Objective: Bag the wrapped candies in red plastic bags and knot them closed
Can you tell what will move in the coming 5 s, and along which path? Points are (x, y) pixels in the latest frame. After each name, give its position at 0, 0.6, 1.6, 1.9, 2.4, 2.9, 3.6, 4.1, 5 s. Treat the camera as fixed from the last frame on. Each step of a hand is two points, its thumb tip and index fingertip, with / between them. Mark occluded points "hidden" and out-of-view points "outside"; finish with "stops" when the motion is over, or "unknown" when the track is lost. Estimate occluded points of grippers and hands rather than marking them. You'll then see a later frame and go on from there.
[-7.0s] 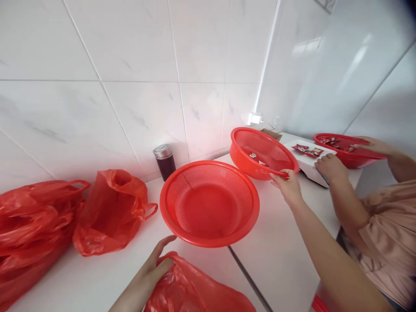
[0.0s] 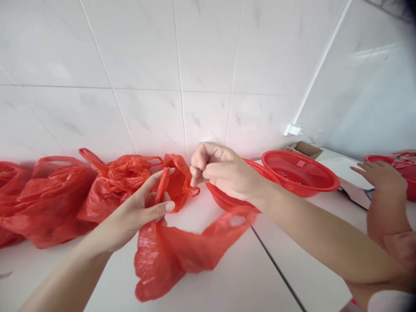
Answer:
red plastic bag: (179, 251) (185, 248) (168, 240) (170, 241) (166, 250) (173, 246) (177, 232) (180, 240) (169, 254)
left hand: (172, 201)/(168, 169) (155, 208)/(160, 180) (177, 214)/(178, 218) (163, 217)/(174, 209) (122, 252)/(136, 256) (159, 223)/(163, 226) (159, 221)/(160, 223) (174, 229)/(170, 231) (118, 268)/(103, 303)
right hand: (199, 177)/(200, 172) (227, 191)/(229, 188) (185, 202)/(179, 200) (177, 206)/(171, 203) (204, 212)/(209, 224) (180, 227)/(184, 223) (194, 211)/(195, 213) (185, 225)/(190, 218) (201, 221)/(211, 230)

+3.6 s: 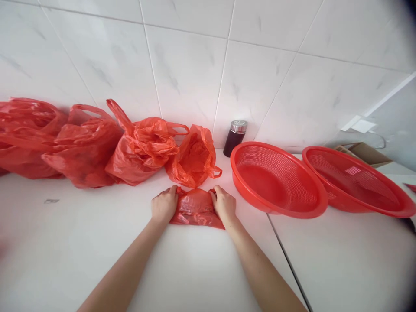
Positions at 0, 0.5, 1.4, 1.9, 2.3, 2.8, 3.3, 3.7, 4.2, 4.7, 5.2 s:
red plastic bag: (195, 209) (198, 219) (191, 238) (204, 240) (131, 285) outside outside stops
red plastic bag: hidden hidden hidden hidden hidden hidden hidden hidden hidden (153, 188) (174, 218)
red plastic bag of spare bags: (194, 158) (194, 158) (194, 158) (194, 158) (194, 158) (194, 158) (194, 158) (194, 158) (197, 160) (208, 154) (208, 156)
left hand: (176, 192)/(177, 193) (190, 204)/(185, 204) (137, 227)/(123, 253) (184, 228)/(188, 218) (145, 222)/(146, 226) outside (39, 250)/(21, 224) (196, 185)/(200, 175) (199, 157)/(198, 158) (124, 171)/(137, 159) (163, 212)/(168, 211)
right hand: (212, 191)/(212, 194) (202, 202)/(207, 197) (222, 205)/(230, 217) (214, 203)/(218, 207) (200, 219)/(200, 222) (199, 222)/(200, 224) (197, 223)/(196, 224) (228, 250)/(222, 248) (196, 217)/(194, 200) (192, 170)/(193, 165) (192, 224)/(191, 209)

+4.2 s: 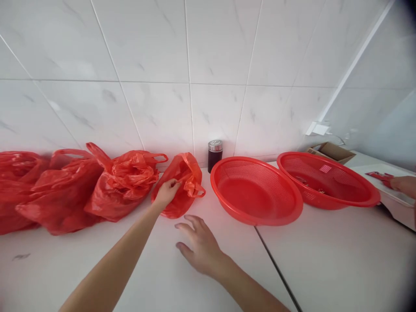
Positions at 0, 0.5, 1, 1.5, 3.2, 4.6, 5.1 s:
red plastic bag: hidden (129, 221) (154, 250) (159, 278) (218, 271) (205, 311) (197, 295)
red plastic bag of spare bags: (179, 185) (188, 177) stops
red plastic colander: (256, 190) (256, 190) (256, 190) (256, 190) (256, 190) (249, 209) (244, 214)
red plastic colander with sticker: (327, 180) (327, 180) (327, 180) (327, 180) (326, 177) (294, 191) (294, 191)
bunch of wrapped candies: (313, 186) (313, 186) hidden hidden (322, 184) (256, 230) (247, 234)
left hand: (181, 181)/(181, 182) (98, 210)/(112, 196) (142, 245)/(145, 243) (134, 283)/(128, 280) (191, 237)/(193, 223) (165, 262)/(171, 241) (163, 266)/(162, 236)
right hand: (180, 245)/(177, 227) (175, 195)/(176, 190) (174, 254)/(171, 237) (196, 233)/(198, 220) (326, 196)/(338, 197) (284, 265)/(284, 245) (246, 239)/(225, 221)

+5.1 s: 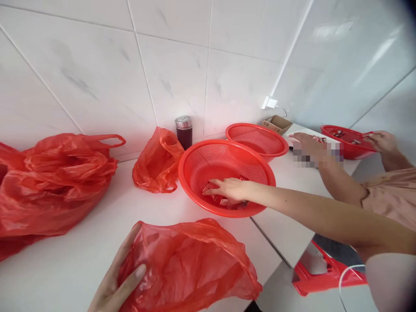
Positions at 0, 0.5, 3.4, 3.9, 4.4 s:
red plastic bag: (188, 264) (185, 259) (167, 253) (154, 263) (148, 273)
bunch of wrapped candies: (226, 198) (214, 192) (171, 246) (160, 254) (156, 256)
left hand: (146, 255)/(137, 227) (137, 258)/(137, 230) (128, 250)/(77, 241) (96, 287)/(95, 275) (28, 288)/(16, 291)
right hand: (225, 203)/(204, 194) (199, 197)/(188, 183) (234, 188)/(233, 179) (177, 235)/(169, 225) (219, 214)/(206, 216)

